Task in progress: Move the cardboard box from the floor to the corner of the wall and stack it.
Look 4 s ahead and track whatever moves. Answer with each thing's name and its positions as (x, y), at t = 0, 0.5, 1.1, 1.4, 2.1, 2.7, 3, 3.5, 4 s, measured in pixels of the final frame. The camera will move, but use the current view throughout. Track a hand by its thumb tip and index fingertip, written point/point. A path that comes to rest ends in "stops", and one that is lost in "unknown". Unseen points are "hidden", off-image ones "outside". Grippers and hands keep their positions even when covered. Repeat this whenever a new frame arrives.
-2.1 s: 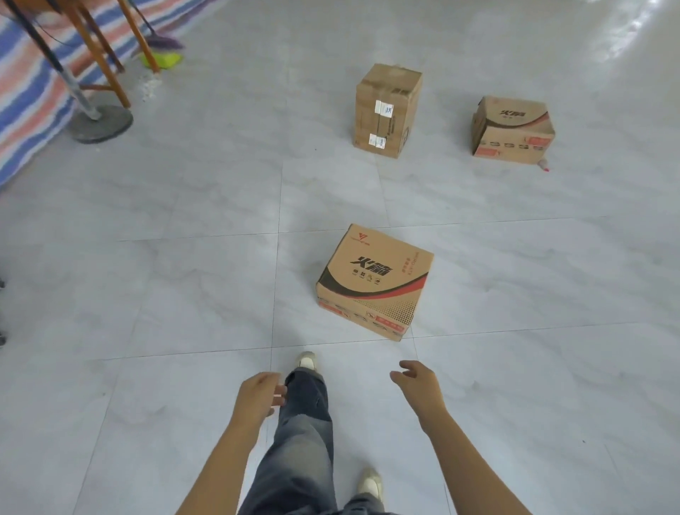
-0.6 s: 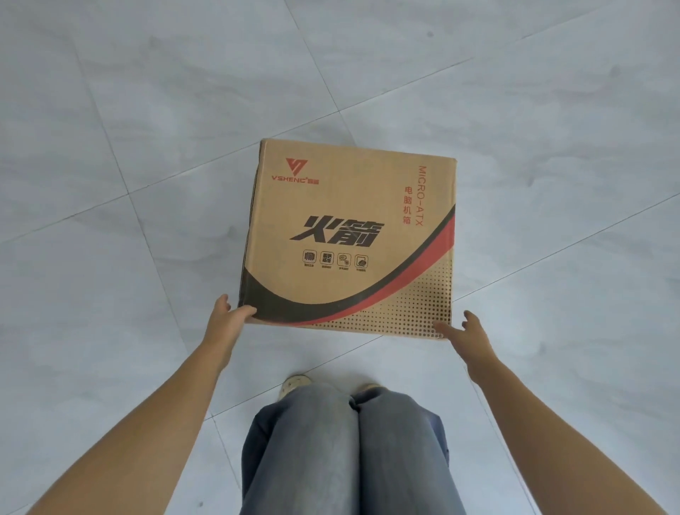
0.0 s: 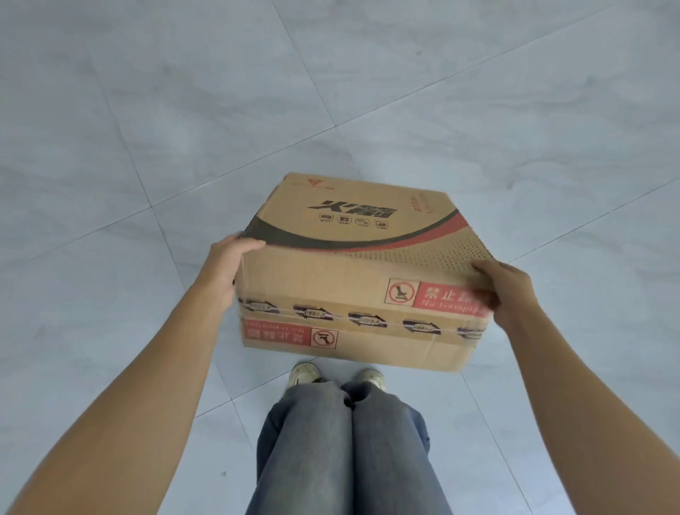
cardboard box with red and black swoosh: (361, 271) (497, 272) hidden hidden hidden hidden hidden hidden hidden
left hand: (265, 241)/(267, 236) (246, 151)/(243, 109) unknown
right hand: (470, 263)/(474, 266) outside unknown

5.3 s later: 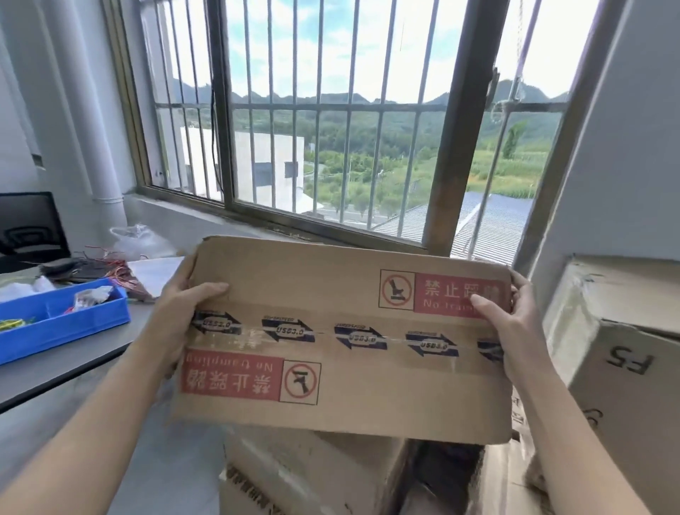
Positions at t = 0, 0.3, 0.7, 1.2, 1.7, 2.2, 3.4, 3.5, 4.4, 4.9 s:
cardboard box with red and black swoosh: (346, 340) (352, 312) (319, 306) (337, 321) (324, 319) (324, 319) hidden hidden hidden hidden
left hand: (231, 283)/(220, 244) (272, 250)/(268, 221) (252, 273)/(261, 252) unknown
right hand: (466, 293)/(498, 265) (451, 290)/(483, 270) (382, 309)/(410, 291) (364, 381)/(411, 401) (378, 488)/(408, 508) outside unknown

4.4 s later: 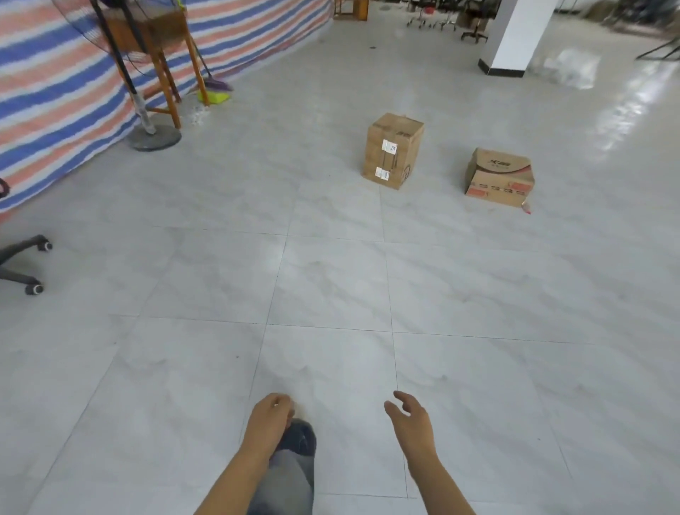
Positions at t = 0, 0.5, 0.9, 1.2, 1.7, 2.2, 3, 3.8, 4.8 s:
tall plain cardboard box with white labels: (392, 151) (392, 151) (392, 151) (392, 151) (392, 151) (392, 151) (392, 151) (392, 151) (399, 119)
left hand: (287, 400)/(296, 404) (327, 214)/(330, 216) (379, 177)/(382, 179) (391, 157)/(391, 161) (382, 119)/(382, 122) (377, 105)/(379, 106) (367, 80)/(367, 84) (383, 92)/(385, 88) (390, 75)/(386, 87)
right hand: (386, 404)/(391, 390) (398, 240)/(401, 240) (436, 190)/(439, 190) (445, 163)/(446, 164) (433, 130)/(434, 132) (420, 109)/(420, 113) (410, 84)/(409, 89) (420, 99)/(422, 104) (428, 89)/(429, 92)

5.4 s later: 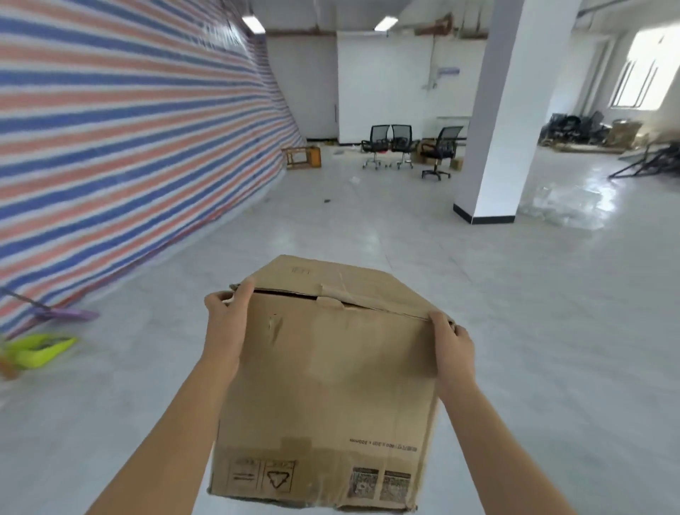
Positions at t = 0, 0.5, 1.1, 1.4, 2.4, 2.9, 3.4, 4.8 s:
tall plain cardboard box with white labels: (331, 388) outside hidden hidden hidden hidden hidden hidden
right hand: (433, 313)/(433, 328) (285, 297)/(293, 321) unknown

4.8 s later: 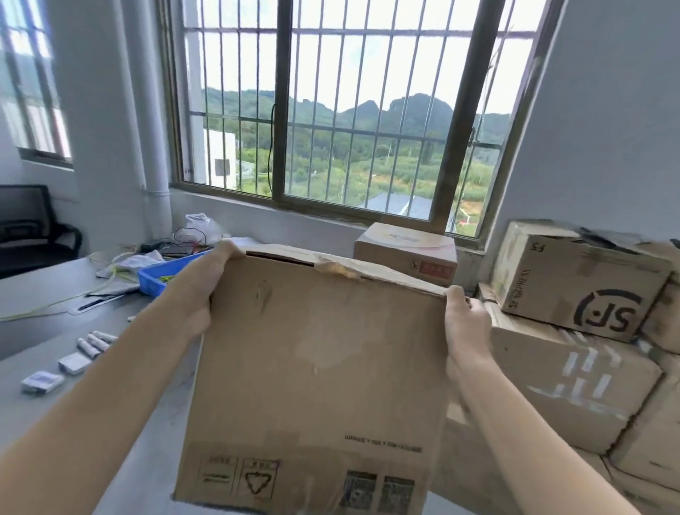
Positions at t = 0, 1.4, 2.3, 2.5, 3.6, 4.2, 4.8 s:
tall plain cardboard box with white labels: (319, 380) (422, 201) (424, 205) (424, 205) hidden hidden hidden
left hand: (246, 249)/(255, 253) (390, 176)/(395, 168) (397, 256)/(390, 249) (407, 285)/(409, 286) (665, 462)/(664, 463) outside unknown
right hand: (450, 287)/(441, 305) (472, 175)/(472, 182) (459, 253)/(470, 248) (471, 294)/(472, 292) outside outside unknown

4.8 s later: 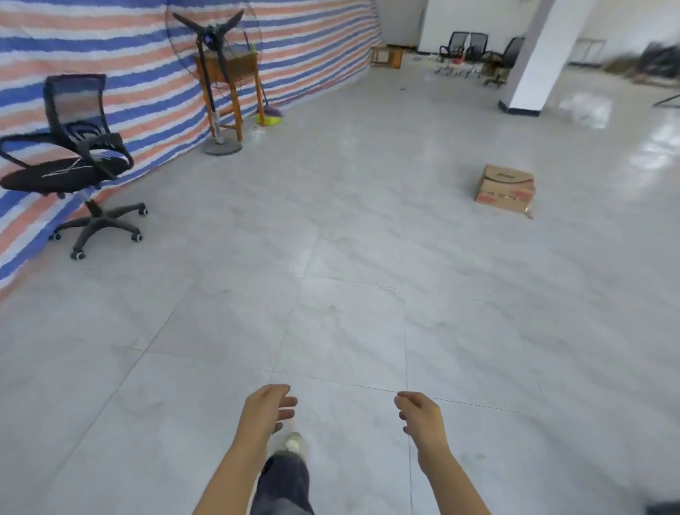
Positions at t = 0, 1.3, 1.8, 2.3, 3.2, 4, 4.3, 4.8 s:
left hand: (286, 389)/(292, 392) (435, 199)/(437, 202) (462, 160)/(464, 161) (495, 152)/(497, 155) (512, 124)/(513, 126) (522, 118)/(522, 122) (521, 120)/(520, 125) (513, 112)/(512, 116)
right hand: (396, 401)/(393, 399) (485, 222)/(486, 222) (510, 176)/(509, 178) (534, 171)/(533, 172) (548, 137)/(547, 137) (555, 123)/(553, 122) (548, 128)/(547, 130) (544, 120)/(543, 118)

